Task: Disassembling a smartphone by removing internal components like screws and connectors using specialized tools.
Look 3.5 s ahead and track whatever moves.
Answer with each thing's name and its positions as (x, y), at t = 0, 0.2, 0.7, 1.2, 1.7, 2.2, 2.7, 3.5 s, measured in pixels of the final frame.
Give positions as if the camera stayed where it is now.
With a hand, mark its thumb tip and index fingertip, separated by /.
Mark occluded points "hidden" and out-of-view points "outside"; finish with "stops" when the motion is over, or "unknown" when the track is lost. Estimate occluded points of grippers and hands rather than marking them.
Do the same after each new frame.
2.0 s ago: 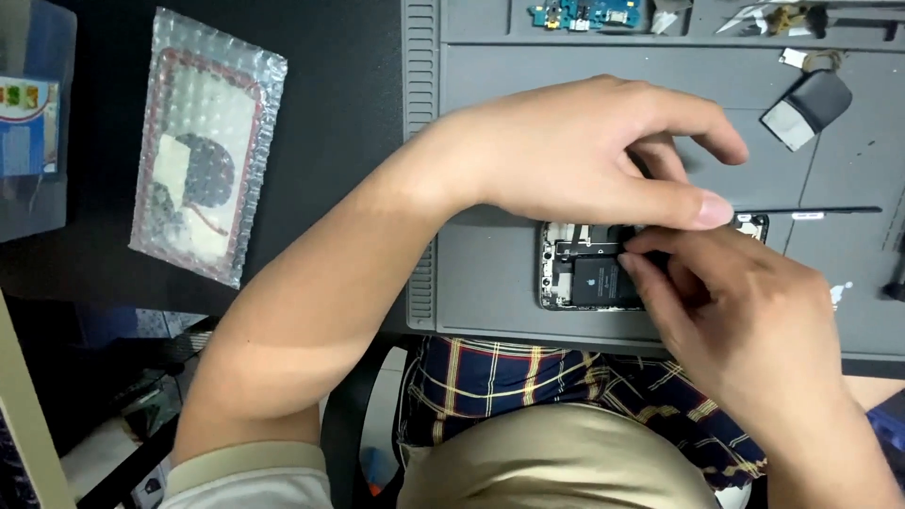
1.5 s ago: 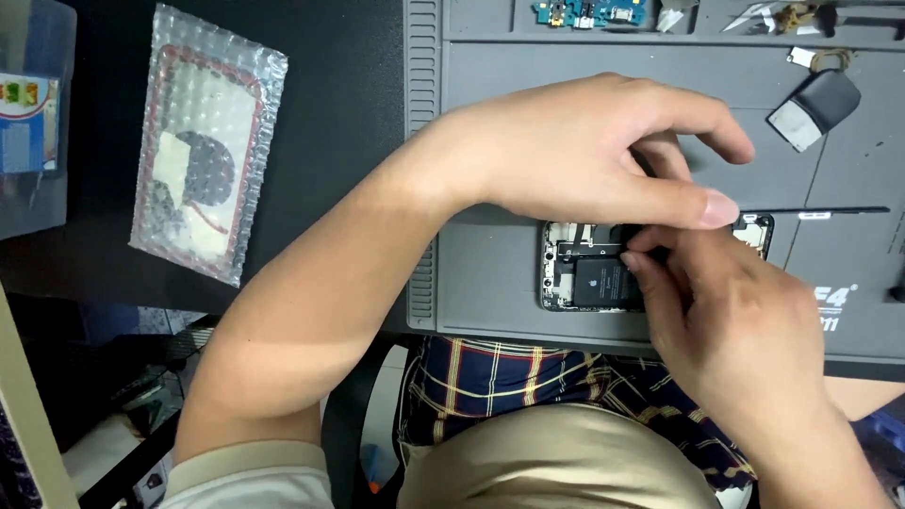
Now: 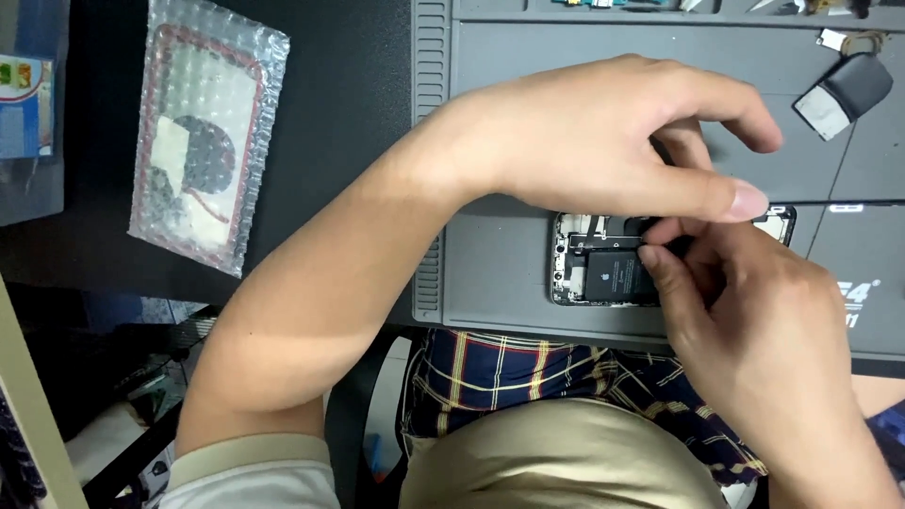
phone display panel: (789, 206) (788, 207) (785, 206) (784, 208) (777, 209) (768, 199) stops
right hand: (660, 257)/(665, 254) (663, 256)/(675, 254) (665, 259)/(674, 248) (665, 259)/(666, 245) (647, 257)/(661, 248) (652, 250)/(659, 242) (650, 246)/(658, 243) (653, 245)/(646, 237)

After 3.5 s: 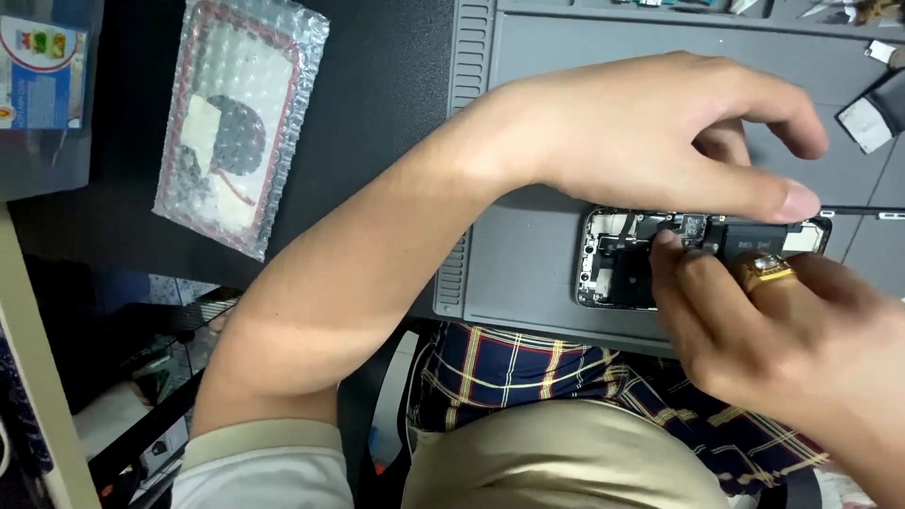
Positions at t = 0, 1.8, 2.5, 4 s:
left hand: (803, 208)/(814, 171) (794, 215)/(830, 161) (799, 214)/(820, 169) (801, 222)/(813, 178)
right hand: (691, 250)/(682, 241) outside (698, 277)/(699, 269) (772, 257)/(776, 257)

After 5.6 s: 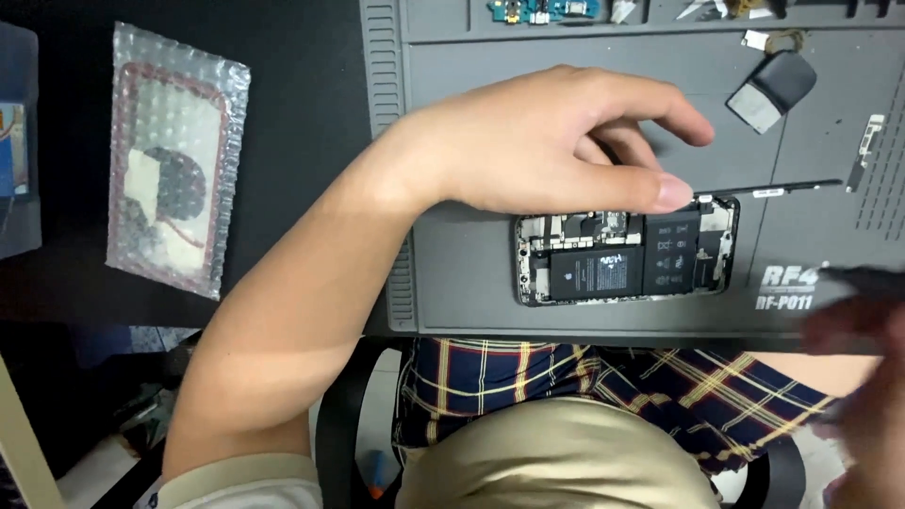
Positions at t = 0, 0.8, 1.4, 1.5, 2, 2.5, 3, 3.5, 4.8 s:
black precision screwdriver: (874, 281) (739, 276) (678, 264) (674, 263) (657, 260) (658, 258) (654, 262) (658, 264) (898, 250)
right hand: (877, 315)/(852, 279) (710, 262)/(726, 243) (670, 261)/(710, 249) (690, 262)/(676, 254) (667, 258)/(691, 250) (675, 268)/(681, 234) (681, 268)/(673, 237) (701, 269)/(669, 236) (849, 258)/(876, 211)

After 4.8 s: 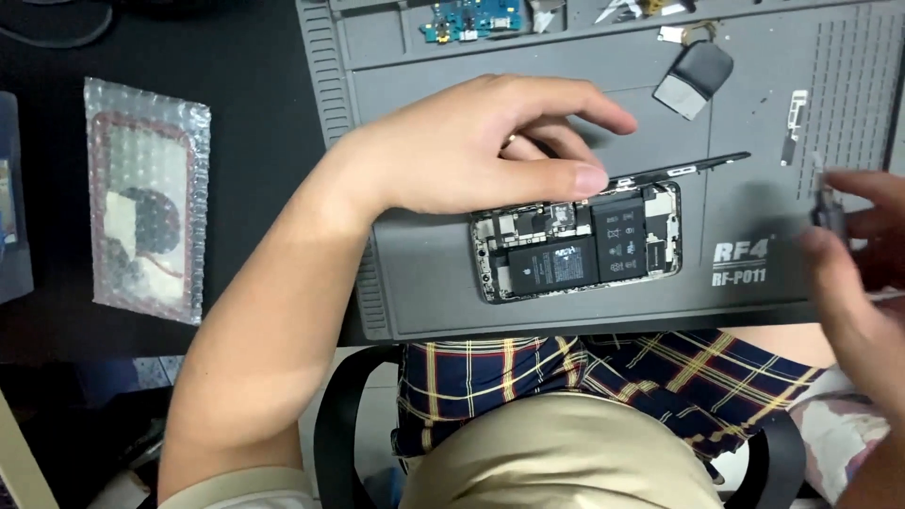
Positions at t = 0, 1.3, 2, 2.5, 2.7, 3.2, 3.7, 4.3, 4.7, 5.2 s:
black precision screwdriver: (829, 215) (851, 279) (630, 257) (631, 253) (596, 253) (599, 259) (601, 255) (660, 284) (631, 262) (629, 262)
phone display panel: (633, 180) (631, 179) (622, 182) stops
left hand: (594, 182)/(632, 135) (590, 184)/(628, 132) (587, 188)/(618, 148) (579, 190)/(610, 150) (579, 190)/(613, 151) (580, 190)/(614, 149) (586, 185)/(623, 143) (589, 183)/(623, 137) (587, 186)/(621, 143) (585, 188)/(617, 146)
right hand: (798, 228)/(820, 180) (798, 302)/(802, 303) (625, 262)/(639, 246) (621, 255)/(635, 241) (606, 247)/(606, 243) (611, 268)/(592, 225) (619, 265)/(612, 244) (659, 300)/(664, 278) (635, 267)/(640, 254) (638, 272)/(638, 256)

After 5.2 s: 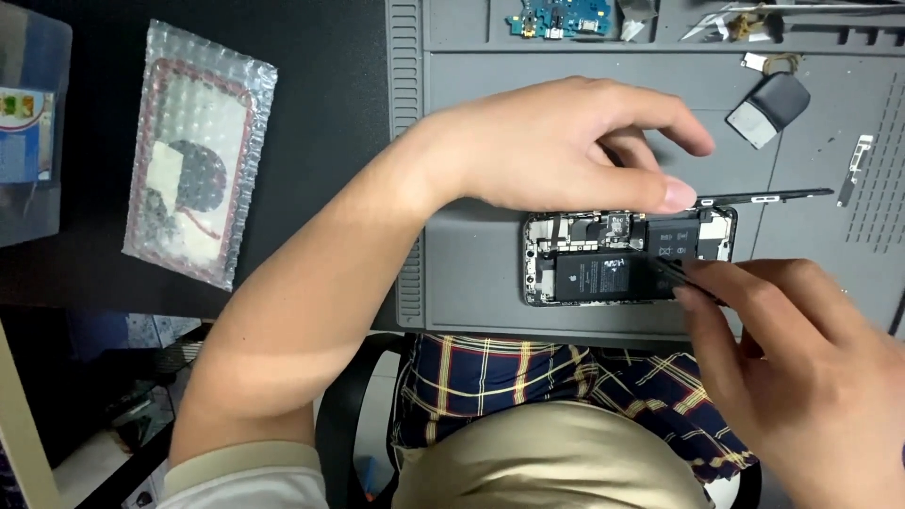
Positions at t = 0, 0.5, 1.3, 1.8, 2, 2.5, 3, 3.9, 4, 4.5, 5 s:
black precision screwdriver: (686, 280) (686, 280) (657, 267) (658, 267) (660, 270) (655, 266) (719, 307) (680, 283) (666, 279) (660, 269) (663, 271)
right hand: (693, 291)/(697, 275) (693, 290)/(699, 276) (682, 272)/(673, 267) (668, 278)/(665, 245) (671, 279)/(659, 242) (687, 286)/(662, 261) (711, 331)/(718, 297) (686, 292)/(691, 273) (685, 277)/(681, 270) (670, 284)/(660, 240) (675, 281)/(665, 247)

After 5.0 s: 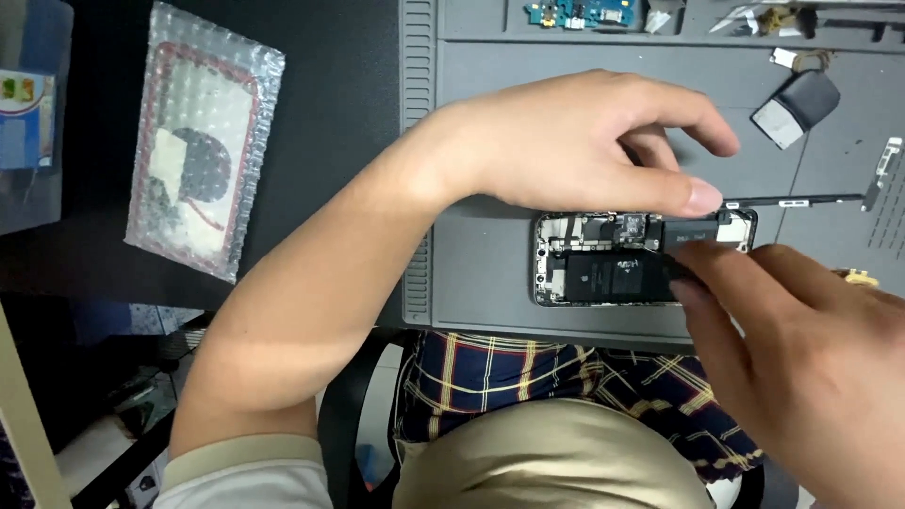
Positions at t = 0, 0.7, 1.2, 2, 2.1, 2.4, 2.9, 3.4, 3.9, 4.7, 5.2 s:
black precision screwdriver: (680, 271) (868, 333) (872, 252) (864, 265) (877, 277) (734, 316) (692, 269) (658, 264) (651, 261) (665, 274) (888, 351)
left hand: (709, 203)/(731, 163) (719, 196)/(743, 154) (713, 195)/(750, 148) (722, 197)/(753, 151) (720, 197)/(752, 153) (716, 202)/(740, 160) (716, 200)/(736, 161) (714, 201)/(736, 162) (713, 203)/(738, 164) (714, 204)/(745, 159) (712, 199)/(747, 149)
right hand: (692, 283)/(683, 247) (812, 330)/(845, 311) (894, 272)/(877, 224) (889, 291)/(890, 211) (885, 291)/(903, 223) (721, 337)/(745, 308) (687, 266)/(703, 267) (659, 270)/(692, 267) (669, 269)/(672, 236) (696, 284)/(685, 258) (819, 338)/(859, 313)

